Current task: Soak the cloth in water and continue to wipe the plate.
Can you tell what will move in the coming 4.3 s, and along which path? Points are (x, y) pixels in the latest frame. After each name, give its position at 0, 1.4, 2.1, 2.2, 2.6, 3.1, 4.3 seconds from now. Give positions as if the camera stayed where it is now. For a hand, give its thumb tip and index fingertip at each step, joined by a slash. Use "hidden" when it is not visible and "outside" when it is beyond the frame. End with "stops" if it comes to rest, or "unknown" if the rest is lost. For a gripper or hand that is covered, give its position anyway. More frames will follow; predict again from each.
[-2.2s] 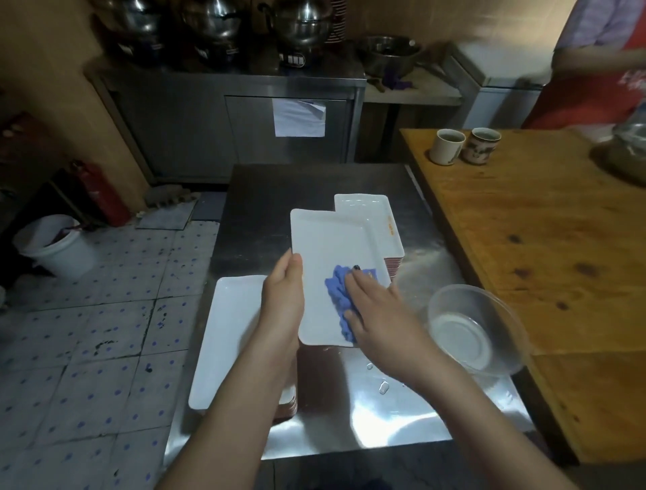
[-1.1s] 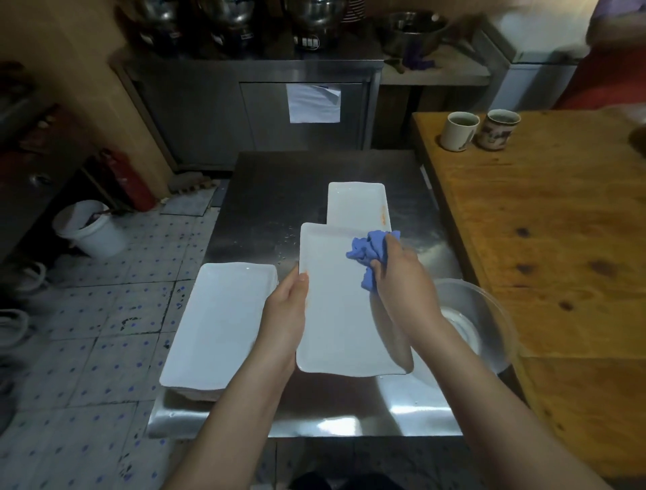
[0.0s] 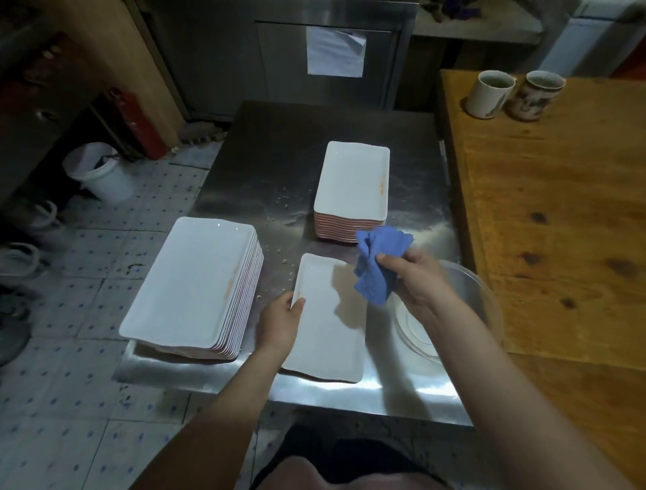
blue cloth: (380, 263) (368, 194) (379, 175) (375, 168) (352, 203) (364, 249) (364, 249)
white rectangular plate: (329, 316) (330, 335) stops
white rectangular plate: (353, 181) (352, 181) (332, 162) (333, 161) (356, 196) (358, 247) (339, 242)
left hand: (302, 299)/(304, 308) (331, 177)/(325, 179) (304, 151)/(305, 157) (304, 146)/(307, 154) (323, 166)/(340, 184) (326, 208)/(351, 221) (295, 196)/(323, 213)
right hand: (376, 258)/(373, 249) (365, 185)/(368, 178) (378, 160)/(379, 155) (373, 153)/(374, 147) (343, 180)/(360, 164) (363, 225)/(380, 185) (365, 235)/(370, 195)

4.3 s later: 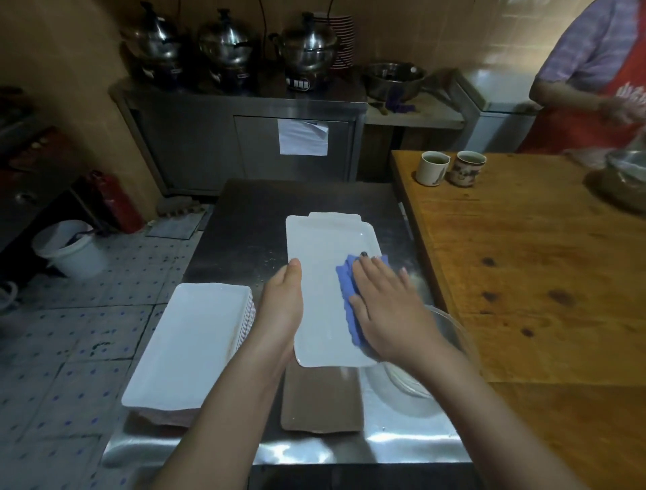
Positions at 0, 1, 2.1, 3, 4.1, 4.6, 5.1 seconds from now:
blue cloth: (355, 295) (362, 278) (357, 304) (349, 296) (358, 286) (377, 291) (360, 320)
white rectangular plate: (336, 290) (352, 296) (337, 284) (334, 290) (333, 309) (325, 327) (320, 368)
left hand: (297, 256)/(319, 269) (311, 254)/(334, 268) (299, 247)/(321, 265) (292, 252)/(313, 268) (288, 274)/(311, 289) (279, 294)/(303, 304) (293, 335)/(302, 355)
right hand: (355, 283)/(354, 252) (359, 274)/(369, 243) (361, 305)/(359, 267) (353, 294)/(353, 264) (353, 276)/(356, 276) (373, 286)/(385, 260) (364, 304)/(372, 303)

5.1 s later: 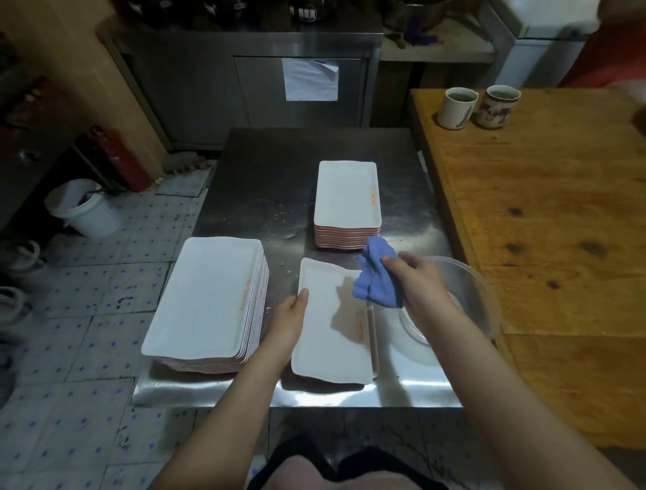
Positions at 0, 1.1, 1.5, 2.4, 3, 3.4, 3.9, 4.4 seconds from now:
blue cloth: (376, 273) (376, 263) (366, 216) (383, 193) (362, 191) (379, 235) (386, 257) (354, 213)
white rectangular plate: (334, 320) (336, 343) stops
white rectangular plate: (347, 194) (347, 194) (344, 186) (330, 178) (349, 189) (373, 233) (397, 267) (400, 271)
left hand: (306, 289)/(317, 308) (313, 269)/(306, 270) (321, 193)/(314, 206) (300, 182)/(300, 184) (321, 176)/(328, 186) (335, 208)/(351, 217) (341, 225)/(368, 239) (333, 226)/(357, 239)
right hand: (380, 256)/(388, 255) (365, 249)/(367, 256) (361, 204)/(363, 206) (380, 177)/(382, 182) (355, 173)/(357, 174) (375, 218)/(397, 180) (387, 256)/(382, 252) (352, 212)/(346, 173)

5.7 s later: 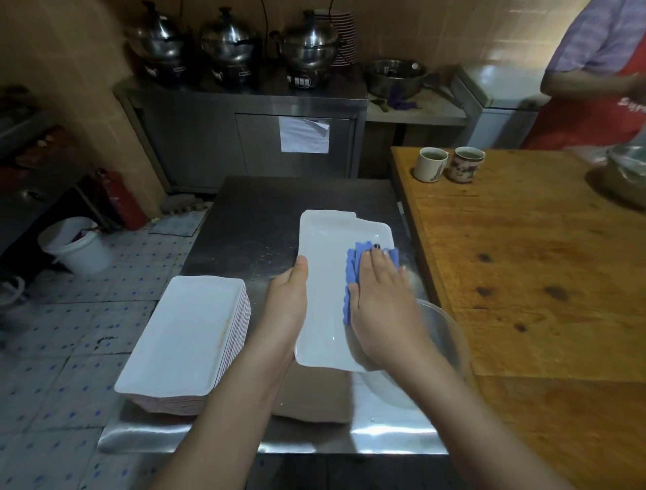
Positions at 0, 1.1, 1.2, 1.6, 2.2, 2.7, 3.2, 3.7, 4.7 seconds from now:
blue cloth: (362, 275) (325, 305) (343, 301) (357, 273) (352, 280) (356, 277) (346, 294) (338, 307) (363, 274)
white rectangular plate: (344, 293) (337, 280) (331, 279) (336, 290) (341, 297) (343, 296) (333, 295) (334, 294) (326, 309)
left hand: (301, 253)/(325, 271) (286, 248)/(310, 266) (283, 243)/(306, 263) (289, 250)/(313, 272) (295, 257)/(320, 278) (298, 256)/(318, 274) (291, 255)/(311, 277) (287, 253)/(307, 277) (279, 276)/(302, 294)
right hand: (354, 275)/(365, 241) (322, 315)/(318, 271) (342, 305)/(338, 267) (351, 274)/(354, 249) (348, 280)/(350, 248) (354, 278)/(353, 255) (344, 300)/(344, 276) (342, 321)/(339, 302) (362, 279)/(371, 266)

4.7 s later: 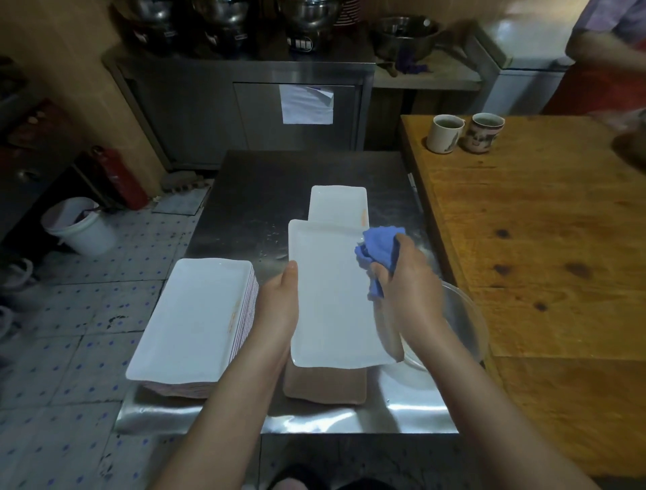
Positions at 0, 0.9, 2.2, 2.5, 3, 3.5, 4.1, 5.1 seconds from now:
blue cloth: (378, 255) (372, 298) (359, 237) (363, 237) (379, 218) (360, 216) (370, 280) (349, 259)
white rectangular plate: (340, 293) (327, 343) (330, 365) stops
white rectangular plate: (338, 206) (338, 206) (324, 172) (316, 163) (315, 145) (346, 165) (393, 329) (276, 324)
left hand: (289, 259)/(315, 278) (295, 317)/(295, 339) (316, 218)/(309, 221) (305, 210)/(305, 218) (306, 197)/(306, 201) (331, 201)/(344, 212) (328, 255)/(352, 264) (278, 235)/(305, 262)
right hand: (378, 261)/(387, 246) (376, 289)/(390, 273) (357, 233)/(359, 233) (361, 233)/(365, 232) (378, 210)/(377, 212) (356, 200)/(365, 194) (371, 278)/(374, 239) (342, 266)/(351, 226)

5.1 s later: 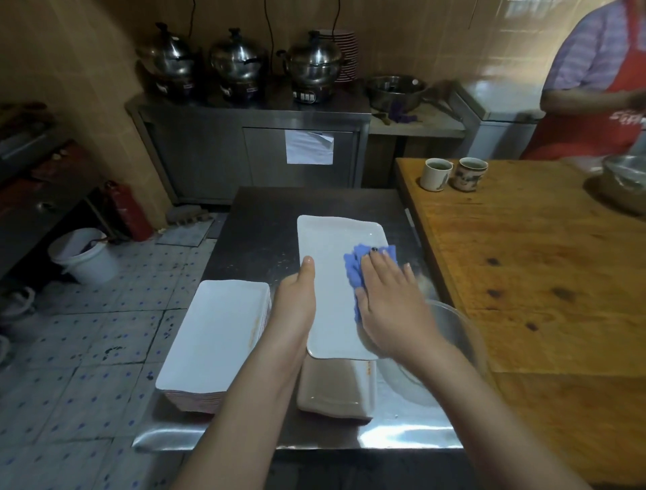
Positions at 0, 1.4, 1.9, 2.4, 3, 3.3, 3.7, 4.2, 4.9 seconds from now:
blue cloth: (363, 275) (340, 292) (376, 262) (372, 264) (363, 291) (377, 262) (370, 288) (372, 264) (379, 294)
white rectangular plate: (345, 287) (366, 277) (368, 286) (364, 285) (344, 265) (370, 281) (356, 284) (353, 292) (339, 342)
left hand: (304, 253)/(327, 277) (317, 253)/(343, 268) (318, 251)/(341, 273) (318, 250)/(338, 275) (304, 236)/(323, 259) (325, 247)/(344, 273) (318, 251)/(338, 275) (309, 263)/(333, 284) (305, 312)/(318, 332)
right hand: (358, 280)/(363, 247) (329, 309)/(323, 262) (380, 263)/(377, 229) (371, 265)/(368, 240) (366, 298)/(352, 267) (378, 262)/(374, 240) (372, 288)/(365, 258) (376, 271)/(378, 267) (391, 276)/(385, 279)

